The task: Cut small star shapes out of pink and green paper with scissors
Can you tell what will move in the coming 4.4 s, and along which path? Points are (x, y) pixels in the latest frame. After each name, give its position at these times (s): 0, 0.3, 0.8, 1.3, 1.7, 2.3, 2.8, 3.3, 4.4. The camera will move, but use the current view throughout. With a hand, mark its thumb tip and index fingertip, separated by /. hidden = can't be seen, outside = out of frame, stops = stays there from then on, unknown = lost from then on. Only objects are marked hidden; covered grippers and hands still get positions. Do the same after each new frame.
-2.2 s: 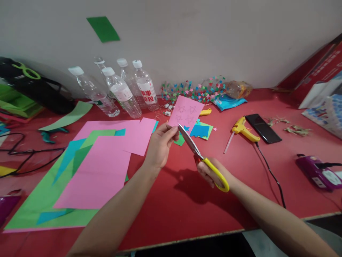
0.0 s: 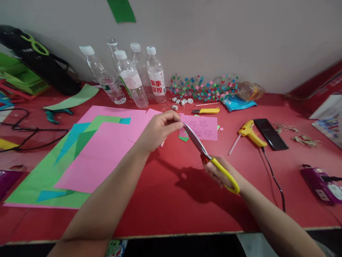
small pink paper with drawn stars: (199, 127) (203, 126) (207, 117) (196, 109) (194, 109) (207, 120) (204, 125) (204, 128) (202, 127)
left hand: (185, 124)/(181, 128) (185, 122)/(184, 127) (189, 123)/(188, 128) (193, 126)/(196, 121) (192, 126)/(196, 123) (186, 122)/(187, 126) stops

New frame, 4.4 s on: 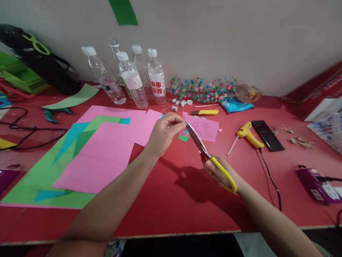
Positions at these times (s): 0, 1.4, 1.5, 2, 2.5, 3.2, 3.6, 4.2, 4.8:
yellow-handled scissors: (210, 157) (211, 157) (212, 157) (211, 158) (211, 157) (210, 157) (210, 157) (209, 156) (219, 148)
small pink paper with drawn stars: (201, 128) (205, 123) (204, 125) (202, 126) (205, 120) (203, 115) (204, 114) (205, 117) (192, 127)
left hand: (186, 123)/(185, 127) (185, 125)/(183, 127) (186, 125)/(183, 128) (185, 125)/(182, 128) (188, 125)/(185, 128) (189, 124)/(187, 129) (190, 124)/(189, 129) (192, 127)/(189, 132) (180, 126)/(175, 127)
right hand: (204, 160)/(212, 173) (209, 162)/(212, 171) (208, 162)/(211, 172) (204, 161)/(212, 172) (207, 161)/(208, 171) (202, 158)/(208, 173) (204, 158)/(209, 172) (199, 159)/(208, 170) (214, 149)/(213, 162)

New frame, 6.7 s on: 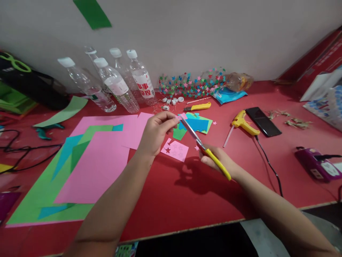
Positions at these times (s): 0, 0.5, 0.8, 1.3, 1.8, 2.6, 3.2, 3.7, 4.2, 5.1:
small pink paper star cutout: (181, 117) (182, 121) (182, 121) (182, 122) (182, 122) (181, 121) (179, 121) (184, 121) (185, 122) (172, 135)
left hand: (178, 119)/(177, 122) (184, 124)/(183, 126) (184, 124)/(183, 126) (184, 124)/(183, 126) (183, 123)/(182, 126) (182, 124)/(181, 128) (180, 123)/(179, 126) (184, 123)/(182, 127) (185, 123)/(182, 129) (175, 135)/(173, 139)
right hand: (197, 159)/(206, 160) (201, 155)/(206, 162) (200, 154)/(208, 162) (199, 155)/(207, 162) (199, 154)/(208, 162) (198, 153)/(208, 162) (198, 154)/(207, 160) (200, 154)/(205, 162) (199, 152)/(205, 162) (190, 150)/(200, 160)

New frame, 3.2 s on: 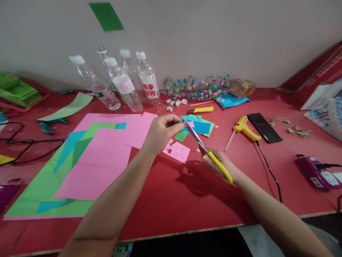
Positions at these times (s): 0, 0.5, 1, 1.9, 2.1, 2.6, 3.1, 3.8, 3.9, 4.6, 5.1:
yellow-handled scissors: (207, 151) (208, 152) (208, 152) (201, 151) (218, 137) (224, 133) (228, 134) (210, 140) (206, 143) (221, 138) (218, 139)
small pink paper with drawn stars: (177, 151) (177, 151) (177, 151) (177, 151) (177, 151) (177, 151) (177, 151) (185, 157) (186, 158) (220, 147) (213, 151)
small pink paper star cutout: (184, 123) (189, 124) (190, 124) (176, 136) (190, 148) (197, 151) (207, 148) hidden hidden hidden hidden
left hand: (185, 125)/(183, 127) (189, 125)/(187, 129) (190, 125)/(187, 131) (179, 136)/(176, 141) (189, 146)/(187, 151) (197, 150)/(195, 151) (207, 148)/(206, 149) (175, 152)/(175, 146) (175, 151)/(175, 146) (200, 145)/(201, 140) (205, 154)/(203, 151)
right hand: (201, 156)/(209, 163) (203, 156)/(207, 165) (202, 154)/(207, 165) (193, 152)/(202, 162) (211, 136)/(213, 147) (218, 131)/(216, 142) (221, 130)/(219, 141) (200, 147)/(210, 151) (198, 150)/(208, 152) (205, 146)/(212, 152) (205, 147)/(210, 150)

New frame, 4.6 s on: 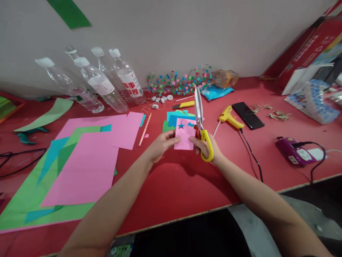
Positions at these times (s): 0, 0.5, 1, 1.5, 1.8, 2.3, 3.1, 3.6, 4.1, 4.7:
yellow-handled scissors: (203, 128) (200, 130) (193, 139) (191, 142) stops
small pink paper with drawn stars: (185, 135) (178, 139) (147, 109) (140, 108) (140, 111) (137, 113) (126, 112) (120, 113) (122, 113) (125, 115)
left hand: (183, 137)/(184, 133) (188, 145)/(188, 143) (167, 117)/(167, 114) (166, 117)/(166, 115) (167, 118)/(167, 120) (166, 118)/(167, 118) (166, 118)/(167, 120) stops
right hand: (188, 138)/(196, 143) (188, 139)/(194, 141) (184, 146)/(192, 150) (181, 149)/(189, 154) (182, 148)/(191, 155) (181, 148)/(190, 157) (182, 148)/(191, 157) (182, 149)/(190, 158) (183, 148)/(192, 158) (183, 146)/(192, 156)

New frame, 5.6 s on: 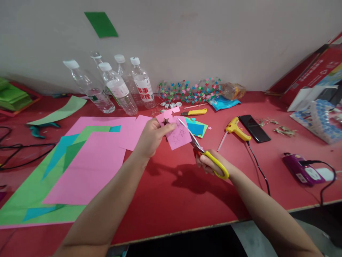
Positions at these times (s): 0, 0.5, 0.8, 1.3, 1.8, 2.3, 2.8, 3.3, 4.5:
small pink paper with drawn stars: (175, 128) (171, 129) (170, 129) (179, 125) (181, 126) (180, 126) (179, 125) (173, 120) (181, 110)
left hand: (178, 125)/(175, 129) (173, 125)/(168, 131) (173, 125)/(169, 131) (180, 123)/(179, 126) (181, 123)/(183, 127) (181, 123)/(182, 127) (182, 124)/(181, 121) (177, 122)/(177, 119) (182, 125)/(183, 128)
right hand: (195, 157)/(201, 166) (193, 157)/(202, 167) (192, 157)/(201, 167) (195, 155)/(200, 166) (192, 152)/(196, 169) (191, 154)/(199, 167) (193, 155)/(201, 166) (192, 157)/(199, 165) (195, 150)/(202, 164)

